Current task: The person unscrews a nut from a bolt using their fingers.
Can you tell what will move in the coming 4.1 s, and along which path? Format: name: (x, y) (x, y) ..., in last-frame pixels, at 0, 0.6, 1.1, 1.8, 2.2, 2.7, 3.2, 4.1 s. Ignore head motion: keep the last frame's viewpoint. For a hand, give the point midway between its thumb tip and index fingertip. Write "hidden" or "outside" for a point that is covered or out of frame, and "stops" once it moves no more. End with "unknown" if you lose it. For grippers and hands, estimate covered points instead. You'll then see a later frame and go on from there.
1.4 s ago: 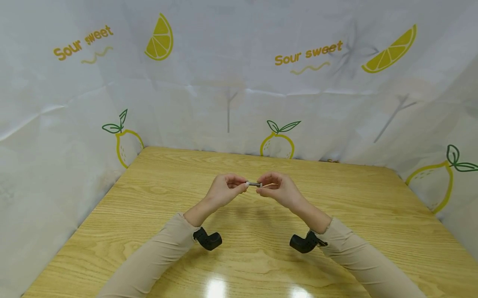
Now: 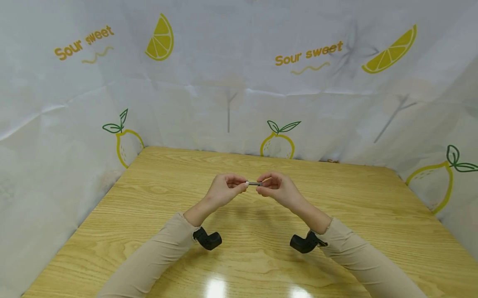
silver metal bolt: (252, 184) (253, 184) (252, 184) (246, 186) (240, 193) (236, 197) (235, 200) (233, 204)
small silver nut: (261, 184) (262, 183) (263, 184) (265, 188) (271, 196) (273, 203) stops
left hand: (253, 184) (254, 185) (253, 184) (247, 187) (241, 195) (238, 199) (238, 201) (236, 204)
right hand: (263, 186) (264, 185) (266, 185) (270, 190) (276, 197) (278, 204) stops

